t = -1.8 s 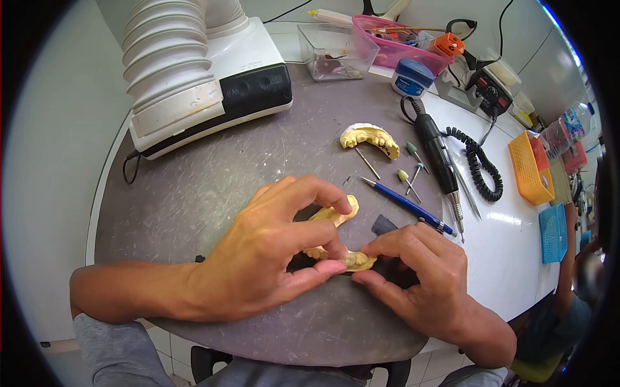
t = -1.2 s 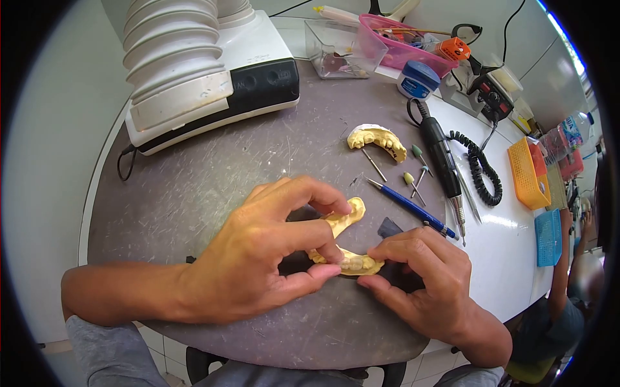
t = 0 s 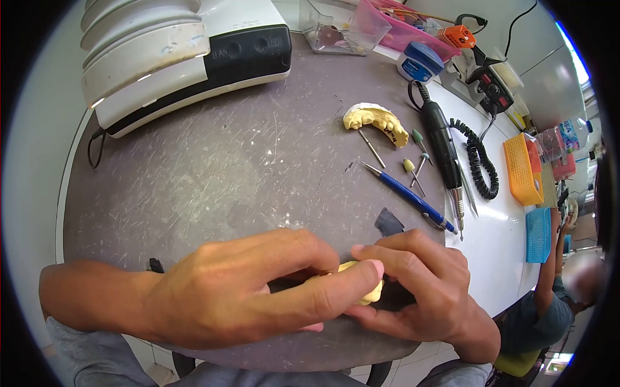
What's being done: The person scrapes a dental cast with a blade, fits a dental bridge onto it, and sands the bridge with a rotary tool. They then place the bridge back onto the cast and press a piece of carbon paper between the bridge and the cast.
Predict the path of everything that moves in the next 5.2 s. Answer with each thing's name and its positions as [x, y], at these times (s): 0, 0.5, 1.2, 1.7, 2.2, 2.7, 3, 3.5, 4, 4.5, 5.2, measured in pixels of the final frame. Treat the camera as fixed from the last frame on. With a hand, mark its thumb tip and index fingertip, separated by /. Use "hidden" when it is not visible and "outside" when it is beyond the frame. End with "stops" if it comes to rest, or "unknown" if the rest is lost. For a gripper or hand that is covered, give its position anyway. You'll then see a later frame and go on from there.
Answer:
yellow horseshoe-shaped dental cast: [358, 283] [341, 289] [355, 265] [405, 246] [389, 254] [383, 263] [382, 265] [380, 265] [382, 272] [382, 272] [396, 273]
small tooth-colored dental bridge: hidden hidden hidden [376, 255] [370, 250] [360, 265] [358, 269] hidden hidden hidden [365, 272]
left hand: [319, 323]/[375, 274] [316, 317]/[369, 287] [314, 271]/[379, 198] [384, 239]/[391, 161] [367, 260]/[364, 223] [365, 264]/[365, 228] [365, 270]/[364, 232] [365, 278]/[363, 237] [364, 280]/[362, 239] [364, 280]/[362, 239] [367, 258]/[363, 236]
right hand: [353, 297]/[362, 249] [350, 287]/[356, 262] [361, 281]/[370, 236] [392, 259]/[411, 201] [384, 260]/[402, 208] [381, 269]/[396, 217] [379, 271]/[394, 218] [376, 272]/[390, 221] [376, 279]/[393, 226] [376, 280]/[394, 226] [382, 279]/[407, 228]

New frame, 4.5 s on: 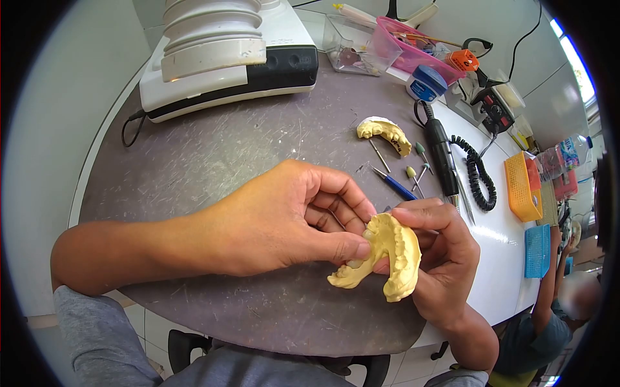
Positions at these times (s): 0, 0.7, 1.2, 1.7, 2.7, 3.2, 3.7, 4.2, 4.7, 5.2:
yellow horseshoe-shaped dental cast: [384, 254] [396, 254] [384, 265] [388, 267] [388, 266] [395, 254] [394, 262] [393, 265] [387, 257] [360, 250]
small tooth-colored dental bridge: hidden [368, 252] [361, 257] [365, 256] [366, 254] [374, 243] [375, 246] [373, 247] [378, 234] [376, 258]
left hand: [368, 256]/[367, 225] [371, 233]/[369, 221] [364, 247]/[365, 242] [364, 250]/[365, 240] [363, 253]/[366, 243] [366, 255]/[371, 234] [364, 260]/[369, 237] [375, 239]/[371, 248] [378, 247]/[374, 243] [356, 267]/[376, 232]
right hand: [378, 263]/[395, 213] [383, 262]/[405, 214] [371, 271]/[398, 225] [372, 272]/[406, 224] [370, 271]/[408, 227] [376, 263]/[410, 214] [372, 270]/[416, 224] [367, 276]/[417, 229] [382, 255]/[414, 222] [369, 269]/[390, 228]

